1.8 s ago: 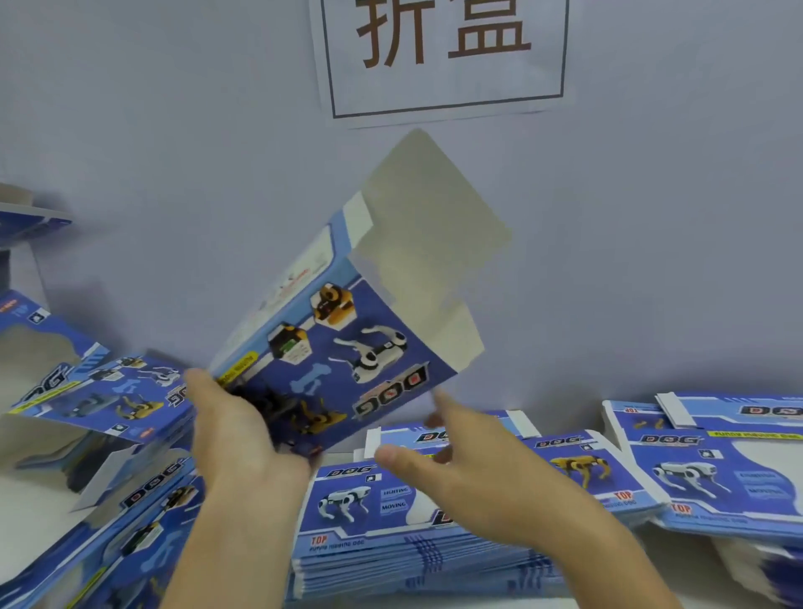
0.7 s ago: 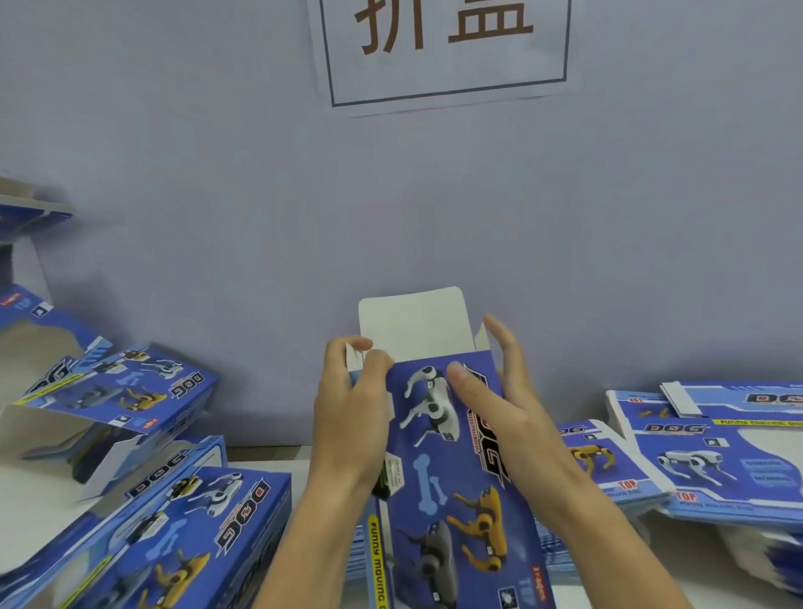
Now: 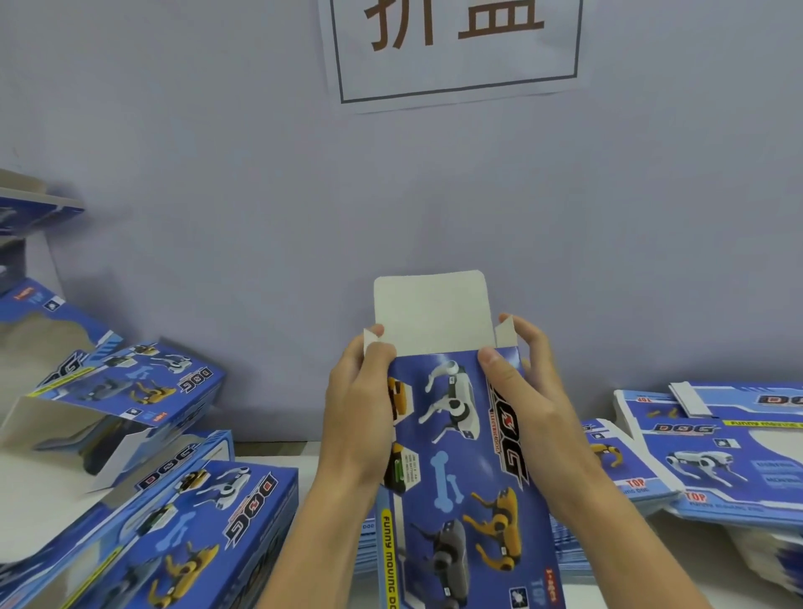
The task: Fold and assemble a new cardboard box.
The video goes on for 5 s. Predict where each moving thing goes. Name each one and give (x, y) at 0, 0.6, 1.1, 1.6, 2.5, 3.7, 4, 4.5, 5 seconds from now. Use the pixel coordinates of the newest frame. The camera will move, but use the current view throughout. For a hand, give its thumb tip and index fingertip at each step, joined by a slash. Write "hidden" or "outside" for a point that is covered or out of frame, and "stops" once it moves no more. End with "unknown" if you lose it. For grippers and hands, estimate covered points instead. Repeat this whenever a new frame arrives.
blue robot dog cardboard box: (462, 483) (454, 484) (454, 485) (461, 495) (463, 495) (451, 494) (479, 472) (494, 514) (490, 530)
left hand: (393, 339)/(405, 338) (364, 350)/(387, 365) (369, 346)/(385, 370) (389, 340)/(413, 354) (380, 338)/(398, 358) (354, 333)/(383, 333) (380, 338)/(392, 359) (414, 385)/(422, 382) (426, 383)/(425, 374)
right hand: (480, 348)/(492, 316) (477, 365)/(478, 321) (468, 351)/(456, 365) (497, 354)/(484, 356) (511, 341)/(482, 373) (493, 362)/(481, 311) (511, 338)/(488, 326) (489, 364)/(468, 382) (468, 389)/(466, 374)

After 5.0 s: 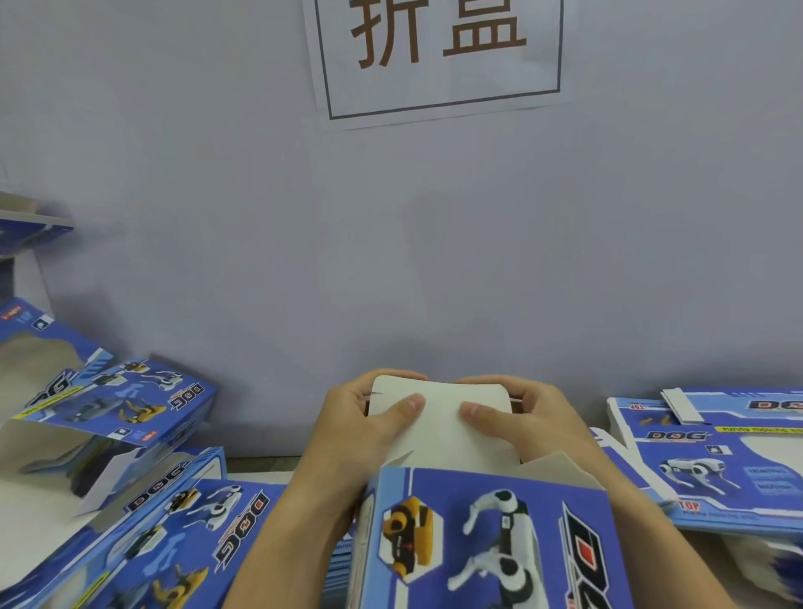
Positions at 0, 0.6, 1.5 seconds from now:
blue robot dog cardboard box: (483, 546) (489, 550) (519, 520)
left hand: (416, 396)/(416, 387) (415, 406)/(415, 405) (443, 348)/(451, 360)
right hand: (459, 402)/(457, 387) (454, 414)/(451, 411) (524, 377)/(524, 349)

